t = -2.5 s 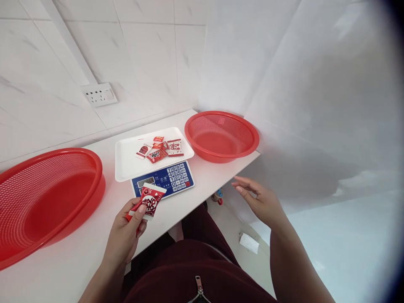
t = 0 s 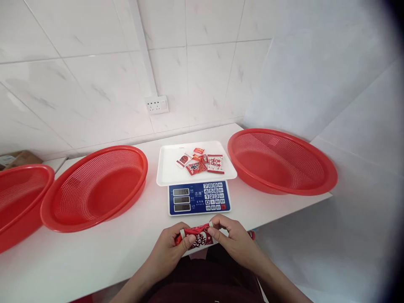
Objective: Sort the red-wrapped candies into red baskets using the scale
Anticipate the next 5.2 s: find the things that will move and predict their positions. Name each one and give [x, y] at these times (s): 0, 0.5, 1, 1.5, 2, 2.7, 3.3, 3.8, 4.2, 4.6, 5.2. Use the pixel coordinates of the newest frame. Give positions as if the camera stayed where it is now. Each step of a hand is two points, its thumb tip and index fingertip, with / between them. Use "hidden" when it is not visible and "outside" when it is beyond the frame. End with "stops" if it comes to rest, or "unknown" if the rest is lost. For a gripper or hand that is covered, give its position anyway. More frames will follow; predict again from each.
red snack packet with white ends: [199, 237] [199, 242] [194, 217] [180, 214] [183, 213] [186, 214] [185, 213] [186, 211] [186, 214] [181, 212] [180, 209]
small orange-red candy: [199, 151] [199, 151] [199, 151] [199, 151] [199, 151] [199, 151] [199, 151] [199, 151] [199, 151] [195, 149] [188, 149]
left hand: [196, 233]/[195, 241] [194, 239]/[194, 246] [189, 213]/[188, 224] [176, 210]/[178, 220] [179, 208]/[181, 218] [181, 208]/[183, 219] [179, 209]/[182, 219] [181, 207]/[184, 216] [180, 210]/[184, 218] [177, 208]/[180, 215] [174, 205]/[179, 212]
right hand: [208, 226]/[213, 235] [208, 231]/[213, 240] [210, 198]/[210, 205] [203, 159]/[193, 152] [204, 165]/[193, 162] [224, 170]/[212, 165] [215, 181]/[198, 175] [206, 172]/[197, 166] [181, 170]/[179, 161] [191, 161]/[189, 156] [200, 176]/[195, 169]

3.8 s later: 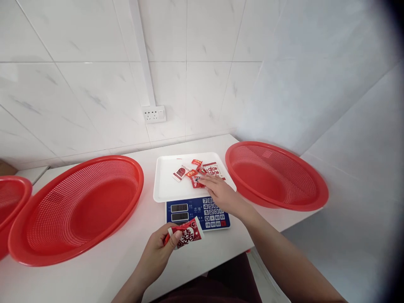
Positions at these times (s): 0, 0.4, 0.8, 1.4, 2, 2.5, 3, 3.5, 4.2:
red snack packet with white ends: [187, 233] [188, 236] [182, 234] [180, 230] [182, 231] [181, 232] [179, 234] [182, 231] [181, 235]
large white packet with red lettering: [212, 170] [212, 170] [212, 170] [212, 170] [202, 165] [207, 162] stops
small orange-red candy: [197, 162] [197, 162] [195, 162] [188, 163] stops
small orange-red candy: [191, 173] [191, 173] [191, 173] [191, 173] [191, 173] [193, 180] [192, 180] [196, 180] hidden
small dark red candy: [204, 171] [204, 171] [204, 171] [204, 171] [204, 171] [204, 171] [204, 171] [204, 171] [188, 173]
left hand: [182, 229]/[185, 238] [182, 232]/[184, 240] [178, 230]/[181, 237] [174, 226]/[179, 233] [177, 226]/[180, 233] [176, 227]/[181, 232] [174, 230]/[177, 237] [176, 228]/[181, 233] [176, 231]/[178, 239]
right hand: [207, 187]/[196, 180] [180, 184]/[178, 174] [191, 175]/[188, 168] [200, 191]/[195, 183] [198, 184]/[194, 172] [197, 178]/[193, 176] [190, 169]/[191, 172] [196, 183]/[197, 181] [196, 173]/[187, 173]

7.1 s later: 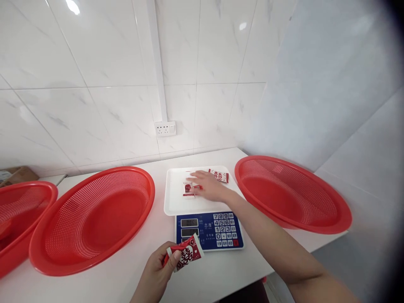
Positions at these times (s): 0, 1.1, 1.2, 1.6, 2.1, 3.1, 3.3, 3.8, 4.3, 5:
red snack packet with white ends: [187, 253] [188, 254] [187, 254] [186, 255] [187, 255] [204, 257] [215, 263] [227, 226] [239, 188] [230, 183]
large white packet with red lettering: [219, 176] [209, 175] [209, 175] [208, 175] stops
small orange-red candy: hidden hidden hidden hidden hidden hidden hidden [187, 244] [182, 243] [174, 245]
left hand: [180, 248]/[184, 259] [181, 248]/[184, 257] [181, 248]/[185, 257] [179, 249]/[181, 258] [179, 249]/[182, 256] [199, 252]/[198, 267] [213, 259]/[213, 267] [190, 231]/[193, 219] [182, 229]/[188, 224] [174, 231]/[180, 231]
right hand: [193, 188]/[188, 179] [207, 175]/[203, 174] unknown

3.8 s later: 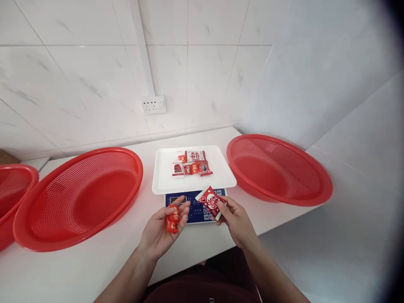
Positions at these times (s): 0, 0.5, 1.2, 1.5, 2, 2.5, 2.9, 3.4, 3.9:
red snack packet with white ends: [211, 202] [226, 165] [218, 161] [215, 167] [212, 167] [208, 166] stops
small orange-red candy: [194, 168] [194, 168] [194, 168] [194, 168] [195, 168] [190, 176] [177, 224] [167, 222] [165, 219]
small orange-red candy: [173, 219] [168, 218] [161, 220] [154, 223] [155, 226] [160, 229] [174, 241] [171, 232] [169, 230]
left hand: [176, 208]/[181, 196] [168, 206]/[176, 201] [161, 208]/[167, 208] [156, 209]/[160, 211] [157, 212]/[161, 214] [162, 215]/[168, 218] [183, 224]/[182, 230] [174, 217]/[174, 224] [170, 217]/[172, 224]
right hand: [217, 199]/[212, 197] [229, 166]/[230, 163] [222, 162]/[223, 161] [224, 165]/[222, 166] [197, 171]/[193, 166] [195, 178]/[187, 178] [186, 238]/[180, 243] [203, 199]/[199, 198] [203, 173]/[200, 166]

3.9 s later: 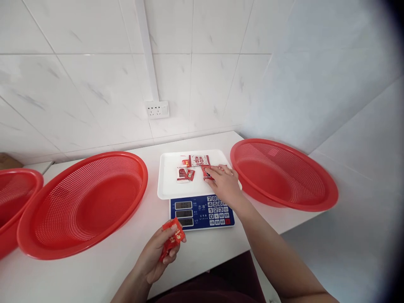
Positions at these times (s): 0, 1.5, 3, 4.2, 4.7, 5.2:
red packet with black lettering: [208, 173] [202, 176] [226, 252] [224, 239] [209, 240] [223, 188]
small orange-red candy: [172, 226] [169, 226] [191, 235] [203, 172] stops
small orange-red candy: [177, 237] [175, 237] [178, 231] [182, 232] [190, 241] [193, 165]
left hand: [178, 224]/[179, 231] [175, 223]/[177, 230] [191, 232]/[189, 238] [193, 233]/[193, 231] [205, 243]/[200, 239] [188, 238]/[188, 243]
right hand: [208, 178]/[205, 171] [200, 181]/[196, 171] [217, 224]/[216, 244] [212, 226]/[209, 228] [198, 233]/[195, 237] [216, 172]/[215, 167]

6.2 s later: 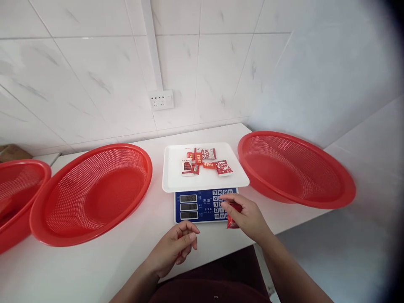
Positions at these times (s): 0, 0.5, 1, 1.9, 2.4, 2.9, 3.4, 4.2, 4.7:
red packet with black lettering: [233, 214] [203, 223] [194, 215] [189, 219] [189, 218] [193, 221] [193, 234] [186, 235] [205, 250]
small orange-red candy: [198, 157] [198, 157] [198, 157] [198, 157] [194, 178] [190, 201] [184, 228] [179, 228] [194, 239]
left hand: [197, 233]/[197, 234] [210, 230]/[208, 222] [192, 214]/[194, 210] [187, 217]/[190, 214] [188, 216]/[191, 214] [187, 222]/[197, 225] [192, 229]/[192, 232] [186, 230]/[188, 234] [203, 240]/[207, 237]
right hand: [222, 202]/[218, 200] [200, 208]/[190, 205] [206, 187]/[199, 178] [205, 163]/[200, 163] [199, 171]/[192, 168] [196, 234]/[178, 223] [213, 197]/[208, 180] [198, 180]/[192, 169] [201, 238]/[192, 219]

